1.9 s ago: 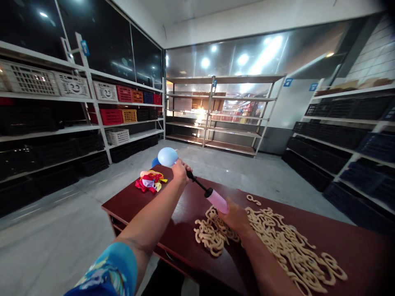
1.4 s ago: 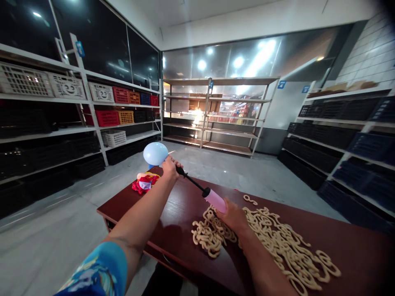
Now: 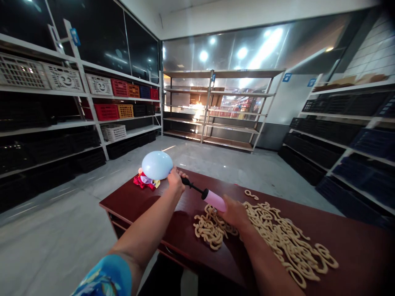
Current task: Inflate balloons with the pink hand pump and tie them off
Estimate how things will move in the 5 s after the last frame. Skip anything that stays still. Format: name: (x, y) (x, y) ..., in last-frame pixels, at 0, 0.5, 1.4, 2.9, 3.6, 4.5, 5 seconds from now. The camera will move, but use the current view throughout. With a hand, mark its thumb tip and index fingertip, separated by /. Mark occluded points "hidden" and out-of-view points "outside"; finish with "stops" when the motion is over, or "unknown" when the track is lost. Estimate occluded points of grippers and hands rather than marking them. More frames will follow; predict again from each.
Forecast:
pink hand pump: (212, 199) (216, 195) (212, 203) (241, 238) stops
light blue balloon: (157, 165) (152, 153) (160, 171) (208, 177) (182, 181) (185, 180) (176, 182)
tan rubber band: hidden hidden hidden hidden (205, 196) (190, 194) (187, 195)
left hand: (176, 165)/(176, 173) (174, 156)/(172, 163) (180, 170)/(180, 179) (197, 199)/(197, 208) (180, 191)/(181, 195) (184, 198)/(181, 204) (181, 194)/(177, 199)
right hand: (219, 209)/(222, 202) (222, 206)/(225, 199) (216, 211)/(219, 200) (199, 195)/(195, 197) (207, 196)/(210, 196) (196, 185)/(196, 186) (192, 189)/(190, 196)

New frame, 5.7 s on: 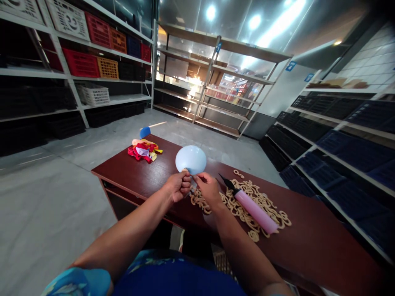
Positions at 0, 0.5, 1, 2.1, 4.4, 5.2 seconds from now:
pink hand pump: (249, 206) (249, 206) (249, 206) (249, 206) (246, 196) (216, 194)
red balloon: hidden hidden hidden hidden (153, 144) (181, 167)
left hand: (190, 172)/(188, 176) (192, 175)/(193, 182) (194, 175)/(197, 180) (193, 176)/(195, 182) (159, 143)/(161, 143) (182, 164)/(182, 165)
right hand: (194, 177)/(194, 179) (196, 177)/(194, 177) (198, 175)/(198, 176) (196, 177)/(197, 179) (236, 200)/(240, 193) (204, 199)/(210, 184)

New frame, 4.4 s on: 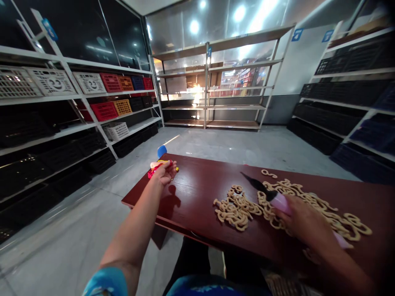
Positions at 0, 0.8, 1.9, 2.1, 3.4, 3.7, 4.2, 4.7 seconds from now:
pink hand pump: (283, 205) (241, 212) (228, 200) (227, 185) (242, 179) (242, 178) (246, 177) (248, 173)
red balloon: (167, 165) (197, 183) (186, 183) (182, 166) (176, 134) (194, 146) (189, 133) (172, 119)
left hand: (172, 163)/(173, 162) (197, 179)/(198, 180) (191, 169)/(196, 179) (187, 156)/(191, 167) (192, 135)/(194, 145) (209, 146)/(210, 156) (207, 139)/(208, 149) (194, 124)/(194, 133)
right hand: (272, 209)/(276, 199) (231, 214)/(233, 196) (224, 203)/(225, 188) (228, 192)/(229, 182) (237, 186)/(240, 180) (236, 187)/(240, 180) (238, 185)/(243, 179) (240, 183)/(246, 176)

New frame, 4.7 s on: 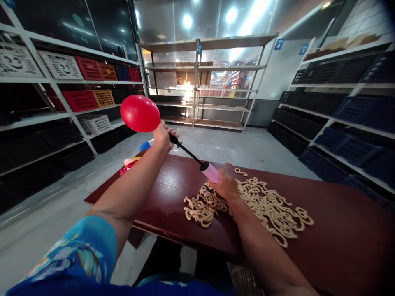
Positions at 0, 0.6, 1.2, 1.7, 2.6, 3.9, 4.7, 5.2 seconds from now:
pink hand pump: (209, 171) (215, 170) (214, 174) (212, 175) (209, 173) (209, 174) (209, 173) (204, 177)
red balloon: (140, 113) (151, 121) (157, 128) (165, 140) (149, 132) (144, 130) (132, 122) (146, 149)
left hand: (166, 121)/(166, 129) (174, 126)/(176, 137) (181, 136)/(182, 146) (189, 146)/(191, 156) (176, 142)/(177, 148) (174, 140)/(175, 147) (166, 135)/(167, 144) (178, 154)/(180, 162)
right hand: (211, 180)/(217, 174) (215, 177)/(220, 169) (213, 179)/(219, 170) (213, 179)/(218, 173) (213, 180)/(218, 172) (212, 181)/(217, 173) (212, 182)/(217, 173) (204, 184)/(209, 166)

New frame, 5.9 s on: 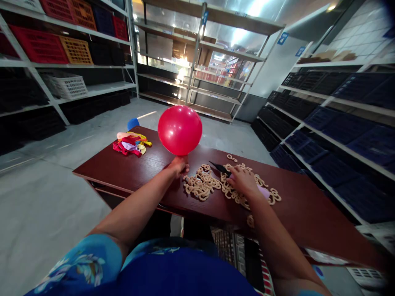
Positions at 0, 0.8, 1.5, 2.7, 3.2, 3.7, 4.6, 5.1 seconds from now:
pink hand pump: (239, 178) (243, 186) stops
red balloon: (180, 131) (205, 128) (177, 128) hidden (181, 143) (194, 144) (188, 148) (191, 144)
tan rubber band: hidden hidden (186, 165) (160, 151) (183, 163) (182, 163) (189, 167) (190, 167)
left hand: (190, 154)/(186, 161) (189, 157)/(189, 166) (173, 156)/(177, 159) unknown
right hand: (229, 177)/(228, 167) (192, 155)/(186, 157) (188, 166)/(188, 167) (171, 152)/(169, 146) (190, 170)/(186, 171) unknown

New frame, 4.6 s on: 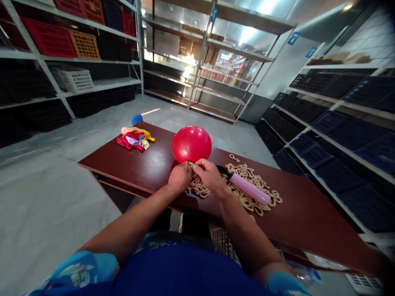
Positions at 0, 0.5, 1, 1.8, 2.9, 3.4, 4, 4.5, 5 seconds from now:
pink hand pump: (244, 186) (244, 186) (244, 186) (244, 186) (244, 186) (244, 186) (240, 182) (208, 184) (207, 184)
red balloon: (191, 145) (195, 141) (194, 143) (192, 144) (193, 125) (203, 130) hidden hidden hidden
tan rubber band: (191, 164) (192, 164) (192, 167) (197, 170) (209, 138) hidden hidden hidden hidden
left hand: (190, 165)/(190, 169) (192, 164)/(194, 168) (192, 166)/(194, 171) (199, 169)/(197, 176) (156, 145)/(157, 144) (148, 134)/(148, 134) (160, 135)/(165, 140) (176, 155)/(173, 151) (177, 153)/(172, 151)
right hand: (194, 165)/(194, 169) (198, 166)/(195, 167) (197, 170)/(196, 166) (202, 164)/(203, 167) (210, 139)/(211, 141) (216, 159)/(216, 156) (240, 188)/(242, 182) (209, 195)/(210, 177) (210, 194)/(211, 177)

